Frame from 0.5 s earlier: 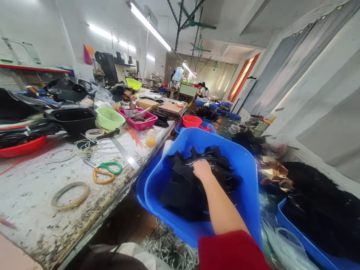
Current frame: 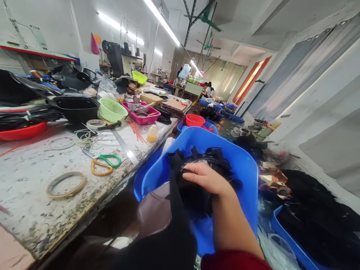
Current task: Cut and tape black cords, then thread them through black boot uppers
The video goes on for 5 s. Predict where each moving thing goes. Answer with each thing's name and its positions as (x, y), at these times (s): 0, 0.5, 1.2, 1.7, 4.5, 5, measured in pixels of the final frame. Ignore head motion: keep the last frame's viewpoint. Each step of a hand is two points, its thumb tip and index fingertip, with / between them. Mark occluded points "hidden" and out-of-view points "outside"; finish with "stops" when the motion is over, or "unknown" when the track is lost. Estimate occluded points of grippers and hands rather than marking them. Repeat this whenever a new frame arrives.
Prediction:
black boot upper: (175, 218) (126, 234) outside outside (148, 227) outside
right hand: (182, 175)/(182, 180) (146, 186)/(146, 191) (61, 256)/outside (57, 260)/outside (177, 155)/(187, 148) outside/(69, 188)

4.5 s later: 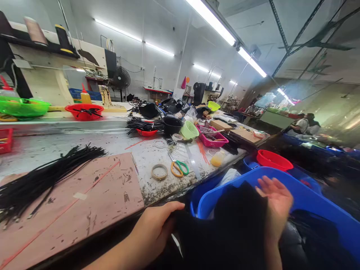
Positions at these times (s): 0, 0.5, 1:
black boot upper: (225, 229) (176, 216) (171, 225)
left hand: (171, 216)/(185, 208) (174, 208)/(174, 214) (164, 202)/(169, 208)
right hand: (262, 184)/(276, 182) (179, 215)/(191, 168) (180, 206)/(178, 203)

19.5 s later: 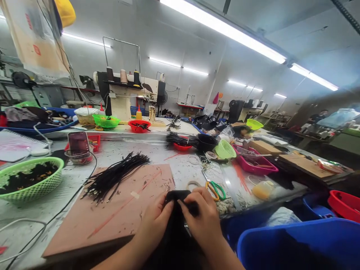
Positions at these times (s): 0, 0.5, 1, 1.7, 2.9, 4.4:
black boot upper: (177, 221) (171, 237) (170, 240) (171, 240) (165, 228) (177, 227)
left hand: (176, 199)/(181, 199) (171, 207)/(177, 212) (171, 209)/(175, 216) (173, 207)/(180, 211) (157, 209)/(152, 201) (164, 208)/(164, 200)
right hand: (186, 200)/(185, 204) (177, 210)/(176, 221) (175, 210)/(175, 221) (178, 209)/(173, 215) (184, 223)/(162, 223) (167, 201)/(166, 203)

